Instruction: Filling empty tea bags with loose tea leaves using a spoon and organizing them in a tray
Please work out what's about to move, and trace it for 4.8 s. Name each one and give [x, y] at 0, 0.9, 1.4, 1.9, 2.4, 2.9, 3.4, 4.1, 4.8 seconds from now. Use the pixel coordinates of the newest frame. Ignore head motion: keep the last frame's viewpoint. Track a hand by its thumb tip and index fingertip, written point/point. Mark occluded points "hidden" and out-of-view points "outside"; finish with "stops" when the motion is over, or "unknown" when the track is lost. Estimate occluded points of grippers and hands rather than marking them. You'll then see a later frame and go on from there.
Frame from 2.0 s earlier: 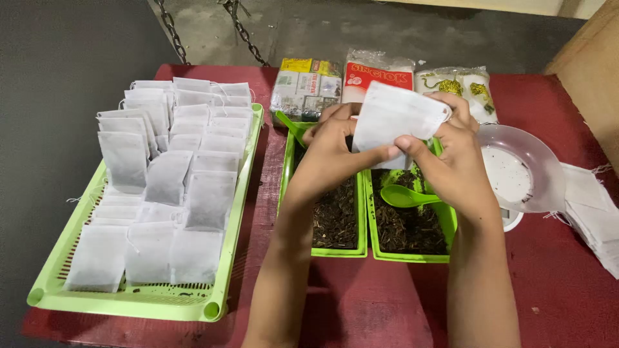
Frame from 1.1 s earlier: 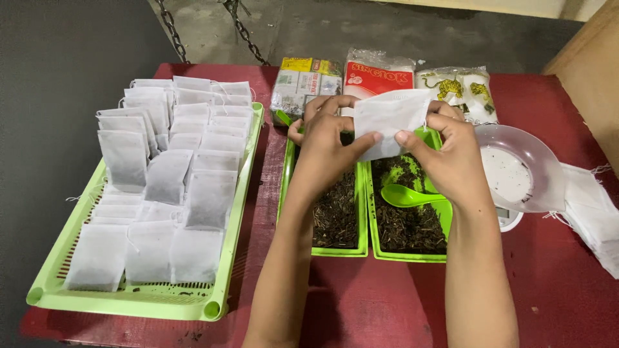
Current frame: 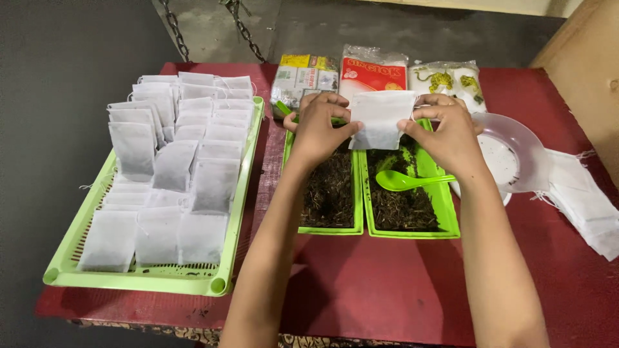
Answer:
filled white tea bag: [380, 119] [513, 140] [511, 145] [506, 130] [505, 132] [505, 132] [500, 133] [509, 134] [499, 129]
left hand: [360, 129]/[351, 131] [488, 146]/[479, 142] [481, 140]/[480, 137] [480, 123]/[483, 121] [462, 103]/[462, 102] [473, 104]/[475, 104] [488, 109]/[481, 113] [490, 130]/[487, 125] [470, 128]/[468, 122]
right hand: [404, 126]/[410, 123] [540, 151]/[542, 145] [541, 155]/[541, 149] [540, 144]/[539, 135] [601, 140]/[601, 129] [575, 136]/[574, 126] [533, 119]/[532, 117] [527, 140]/[529, 136] [524, 142]/[531, 134]

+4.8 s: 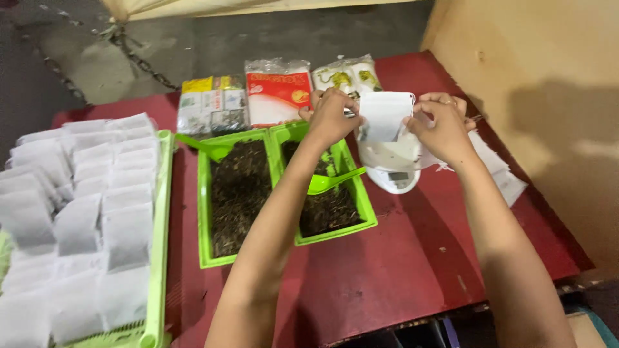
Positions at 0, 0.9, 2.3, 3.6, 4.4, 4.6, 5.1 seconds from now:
filled white tea bag: [385, 117] [141, 172] outside stops
white drawstring tea bag: hidden hidden hidden [462, 147] [464, 128] [464, 131] [471, 108]
left hand: [362, 121]/[359, 116] [120, 181]/[116, 177] outside [445, 128]/[440, 129] [445, 137]/[451, 129] [443, 142]/[442, 124] [458, 137]/[449, 127]
right hand: [409, 124]/[413, 116] [176, 170]/[181, 160] [61, 212]/[59, 216] [474, 132]/[472, 126] [467, 122]/[473, 121] [469, 130]/[479, 131] [477, 108]/[489, 108]

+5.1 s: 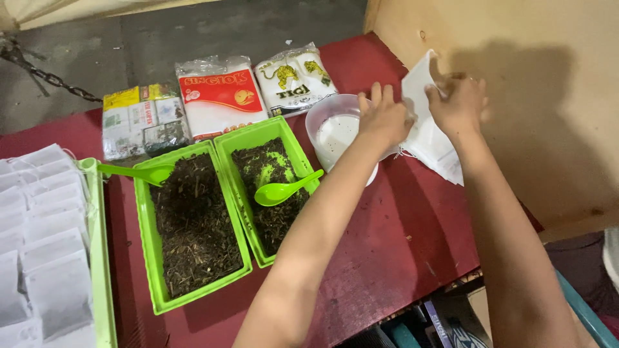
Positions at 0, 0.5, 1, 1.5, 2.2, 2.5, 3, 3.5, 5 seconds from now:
white drawstring tea bag: [420, 89] [263, 90] [155, 141] [187, 162] [177, 164] [176, 166] [182, 159] [185, 163] [194, 188]
left hand: [412, 121]/[402, 110] [255, 101]/[261, 101] [173, 145]/[167, 137] [196, 171]/[191, 153] [184, 174]/[171, 152] [159, 164]/[155, 154] [167, 153]/[164, 171] [171, 164]/[176, 163] [174, 167]/[180, 170]
right hand: [426, 89]/[437, 87] [278, 96]/[278, 98] [183, 168]/[177, 163] [187, 155]/[168, 137] [185, 152]/[182, 150] [195, 154]/[199, 152] [202, 139]/[209, 135] [202, 144]/[206, 144] [190, 161]/[186, 155]

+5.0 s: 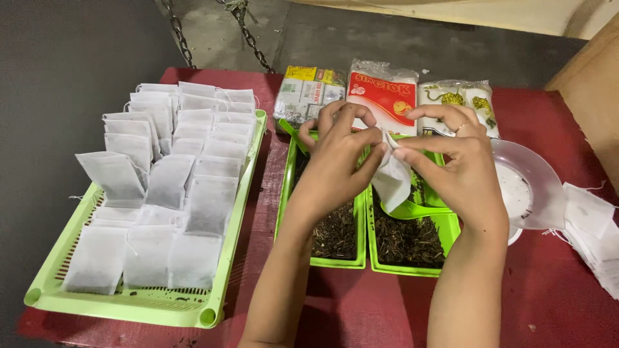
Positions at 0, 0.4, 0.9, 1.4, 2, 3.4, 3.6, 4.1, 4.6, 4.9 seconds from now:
white drawstring tea bag: [391, 174] [402, 168] [393, 147] [399, 141] [409, 126] [383, 148] [381, 143] [381, 146] [383, 147] [375, 162]
green plastic spoon: [416, 210] [416, 210] [416, 210] [416, 210] [416, 210] [416, 210] [416, 210] [417, 208] [397, 198] [416, 195]
left hand: [383, 148]/[378, 153] [396, 154]/[384, 138] [381, 144]/[373, 139] [393, 146]/[380, 132] [393, 149]/[381, 137] [367, 166]/[363, 153] [355, 164]/[362, 147] [349, 164]/[361, 144] [355, 164]/[362, 147] [339, 177]/[351, 163]
right hand: [398, 149]/[396, 143] [416, 130]/[411, 136] [424, 124]/[421, 127] [423, 129]/[423, 122] [417, 134]/[420, 126] [436, 175]/[439, 159] [449, 203]/[446, 197] [459, 211]/[461, 208] [403, 186]/[406, 183] [430, 177]/[438, 182]

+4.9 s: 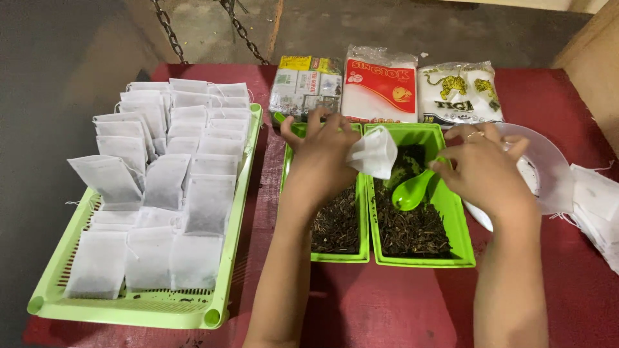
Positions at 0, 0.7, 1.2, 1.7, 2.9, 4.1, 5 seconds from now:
white drawstring tea bag: [373, 153] [371, 171] stops
green plastic spoon: [418, 186] [411, 194] [431, 187] [410, 189] [426, 166] [427, 181] [387, 191]
left hand: [336, 170]/[348, 155] [335, 178]/[347, 178] [327, 180]/[345, 180] [331, 179]/[340, 174] [332, 177]/[342, 175] [330, 181]/[342, 174] [335, 180]/[343, 178]
right hand: [432, 166]/[440, 171] [418, 177]/[424, 179] [451, 179]/[448, 173] [419, 179]/[419, 179] [442, 156]/[447, 149] [448, 168]/[452, 157] [413, 180]/[415, 175]

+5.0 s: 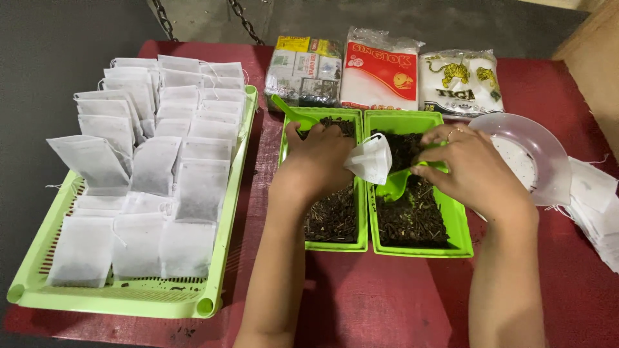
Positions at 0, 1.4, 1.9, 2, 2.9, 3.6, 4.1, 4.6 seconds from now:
white drawstring tea bag: [370, 159] [369, 167] [389, 165] [396, 161] [403, 130] [389, 119] [365, 111] [372, 112]
green plastic spoon: [399, 181] [457, 155] [457, 152] [459, 148] [476, 115] [502, 99] [416, 200] [419, 215]
left hand: [336, 169]/[344, 167] [335, 174]/[347, 166] [354, 173]/[365, 165] [361, 172]/[372, 160] [415, 155]/[389, 132] [392, 138]/[375, 127] [368, 126]/[351, 111] [369, 131]/[356, 115]
right hand: [416, 171]/[418, 166] [508, 134]/[500, 138] [498, 130]/[489, 136] [500, 127]/[493, 134] [527, 120]/[517, 120] [594, 115]/[572, 112] [434, 182]/[434, 188] [453, 180]/[475, 208]

